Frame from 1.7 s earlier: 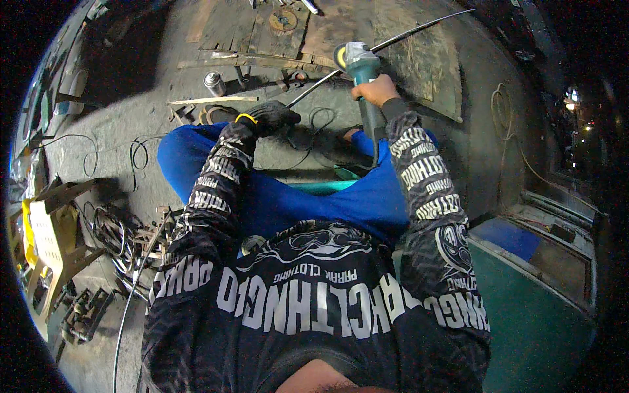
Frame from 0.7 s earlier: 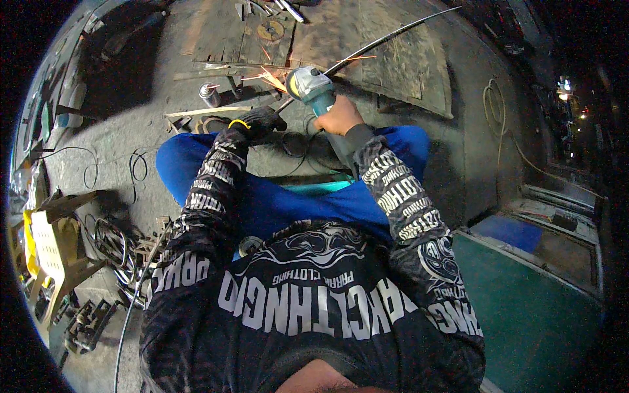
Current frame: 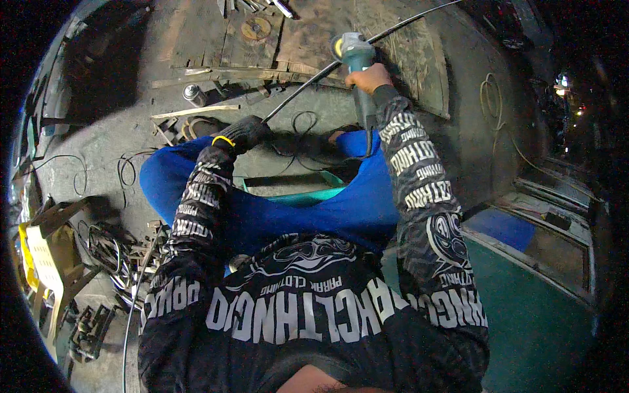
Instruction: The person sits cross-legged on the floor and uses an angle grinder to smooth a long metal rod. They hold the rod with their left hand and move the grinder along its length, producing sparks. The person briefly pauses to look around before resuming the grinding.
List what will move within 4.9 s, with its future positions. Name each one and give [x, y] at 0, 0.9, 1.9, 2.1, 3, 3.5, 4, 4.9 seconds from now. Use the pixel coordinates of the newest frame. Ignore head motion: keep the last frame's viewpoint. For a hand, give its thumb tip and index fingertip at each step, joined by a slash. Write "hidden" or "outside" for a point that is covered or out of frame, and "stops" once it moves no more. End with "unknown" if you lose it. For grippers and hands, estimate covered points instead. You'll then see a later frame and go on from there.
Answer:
teal angle grinder: [360, 63] [405, 45] [324, 100] [314, 105] [374, 63] [400, 30] [380, 47] [313, 111]
long metal rod: [290, 99] [289, 102] [278, 109] [275, 112] [293, 94] [304, 81] [294, 92] [270, 109]
right hand: [346, 81]/[364, 79] [393, 57]/[398, 56] [321, 126]/[337, 109] [313, 133]/[330, 114] [362, 83]/[378, 80] [386, 44]/[404, 41] [372, 60]/[389, 59] [310, 138]/[326, 118]

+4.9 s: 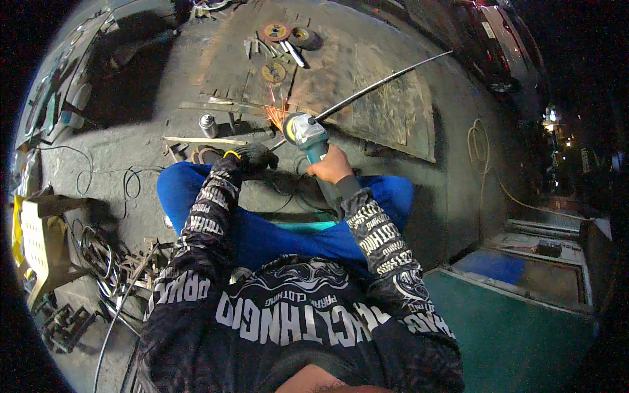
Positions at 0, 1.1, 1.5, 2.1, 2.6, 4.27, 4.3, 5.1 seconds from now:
teal angle grinder: [316, 147] [398, 85] [392, 87] [340, 128] [315, 148] [402, 83] [403, 82] [360, 109]
long metal rod: [279, 143] [297, 132] [294, 137] [288, 140] [279, 147] [296, 134] [296, 133] [293, 138]
left hand: [269, 172]/[270, 167] [274, 157]/[271, 160] [271, 161]/[270, 164] [268, 171]/[267, 169] [270, 172]/[268, 169] [277, 155]/[274, 162] [278, 154]/[275, 161] [272, 170]/[271, 169]
right hand: [312, 170]/[326, 155] [389, 97]/[396, 98] [380, 99]/[390, 99] [335, 148]/[351, 139] [310, 171]/[323, 157] [393, 96]/[396, 97] [393, 95]/[397, 95] [351, 127]/[364, 123]

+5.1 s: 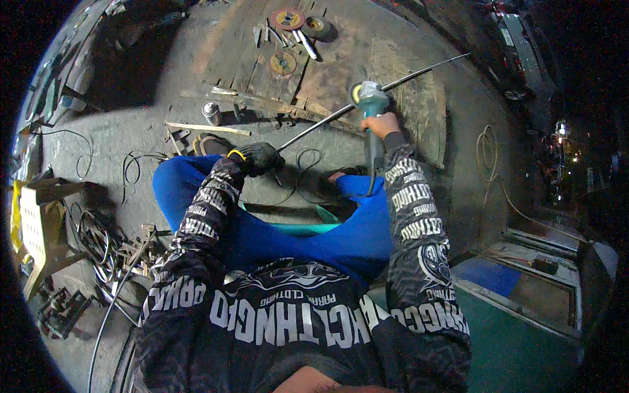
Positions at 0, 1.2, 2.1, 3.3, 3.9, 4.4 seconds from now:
teal angle grinder: [374, 109] [328, 142] [376, 118] [421, 83] [374, 108] [336, 132]
right hand: [362, 127]/[376, 123] [318, 168]/[340, 152] [362, 142]/[373, 137] [409, 95]/[410, 97] [363, 125]/[376, 125] [325, 153]/[343, 146]

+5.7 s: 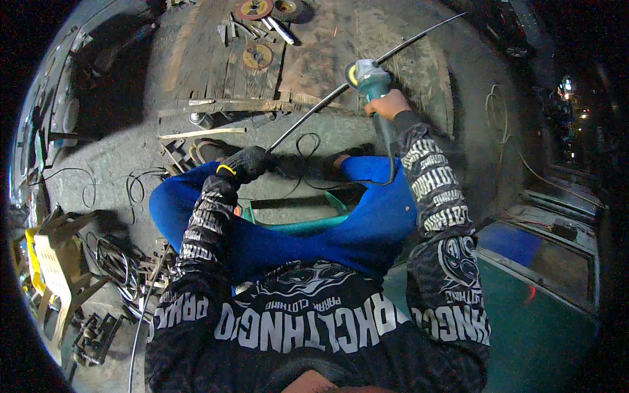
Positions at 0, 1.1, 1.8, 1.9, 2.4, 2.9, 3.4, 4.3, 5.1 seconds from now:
teal angle grinder: [374, 89] [397, 67] [329, 123] [323, 129] [313, 140] [351, 113] [387, 80] [410, 59] [340, 116]
long metal rod: [293, 129] [293, 130] [284, 143] [280, 149] [277, 150] [288, 133] [291, 128] [294, 129] [290, 135]
left hand: [265, 168]/[267, 168] [267, 171]/[270, 173] [272, 179]/[268, 175] [272, 182]/[270, 176] [275, 183]/[273, 175] [271, 173]/[267, 169] [267, 168]/[268, 170] [274, 166]/[276, 169] [273, 173]/[271, 169]
right hand: [369, 111]/[383, 107] [386, 80]/[399, 82] [320, 149]/[341, 138] [314, 157]/[334, 145] [307, 167]/[328, 152] [341, 140]/[361, 131] [377, 103]/[379, 99] [398, 73]/[401, 73] [330, 143]/[350, 130]

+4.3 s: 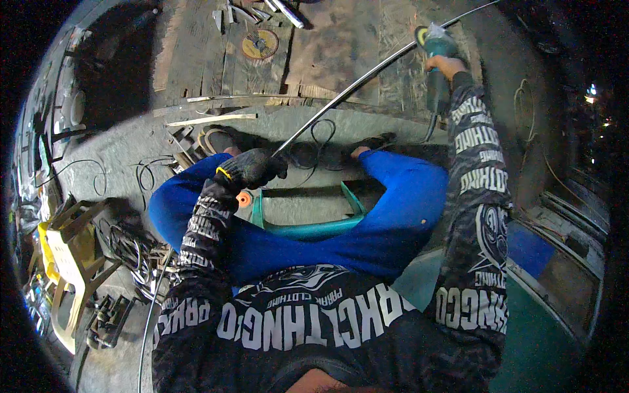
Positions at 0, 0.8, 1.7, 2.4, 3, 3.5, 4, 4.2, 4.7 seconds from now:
teal angle grinder: [440, 52] [354, 120] [346, 131] [407, 84] [446, 51] [442, 50] [404, 87] [377, 108] [327, 143]
long metal rod: [302, 130] [296, 139] [291, 139] [299, 130] [303, 127] [306, 127] [304, 131] [301, 132] [287, 141]
left hand: [278, 173]/[281, 175] [278, 180]/[275, 174] [275, 179]/[271, 175] [273, 174]/[273, 174] [278, 170]/[282, 169] [279, 161]/[281, 161] [273, 171]/[278, 165] [272, 174]/[278, 164] [278, 170]/[276, 160]
right hand: [425, 67]/[429, 66] [341, 152]/[366, 135] [336, 161]/[359, 146] [392, 110]/[394, 106] [434, 64]/[434, 64] [427, 65]/[433, 65] [388, 112]/[402, 106] [366, 137]/[384, 129] [319, 177]/[344, 154]

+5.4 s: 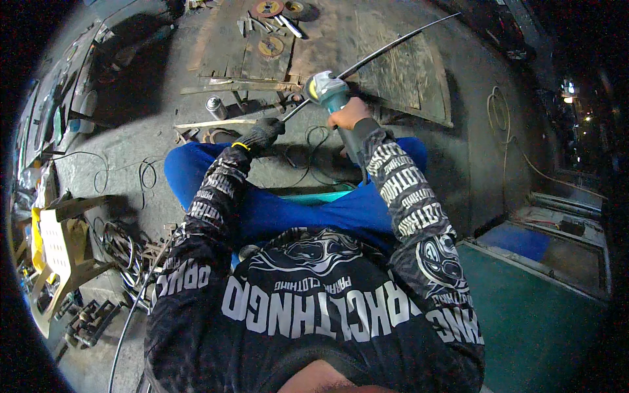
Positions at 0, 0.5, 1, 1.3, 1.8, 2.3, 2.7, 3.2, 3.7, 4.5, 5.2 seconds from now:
teal angle grinder: [336, 100] [379, 73] [409, 45] [408, 45] [370, 75] [333, 105] [327, 108] [339, 99] [388, 69] [393, 56] [350, 92]
long metal rod: [295, 110] [306, 102] [308, 97] [306, 100] [303, 105] [294, 115] [289, 115] [295, 109] [303, 104] [304, 102] [300, 106]
left hand: [285, 144]/[281, 132] [279, 134]/[278, 131] [286, 114]/[283, 121] [284, 119]/[282, 125] [280, 133]/[280, 132] [284, 145]/[281, 136] [280, 141]/[276, 133] [278, 135]/[275, 133] stops
right hand: [331, 123]/[348, 114] [368, 91]/[380, 89] [399, 56]/[403, 58] [397, 56]/[401, 58] [361, 91]/[374, 91] [327, 127]/[344, 115] [322, 131]/[338, 120] [335, 121]/[351, 112] [381, 86]/[391, 83] [382, 72]/[390, 71] [343, 113]/[360, 106]

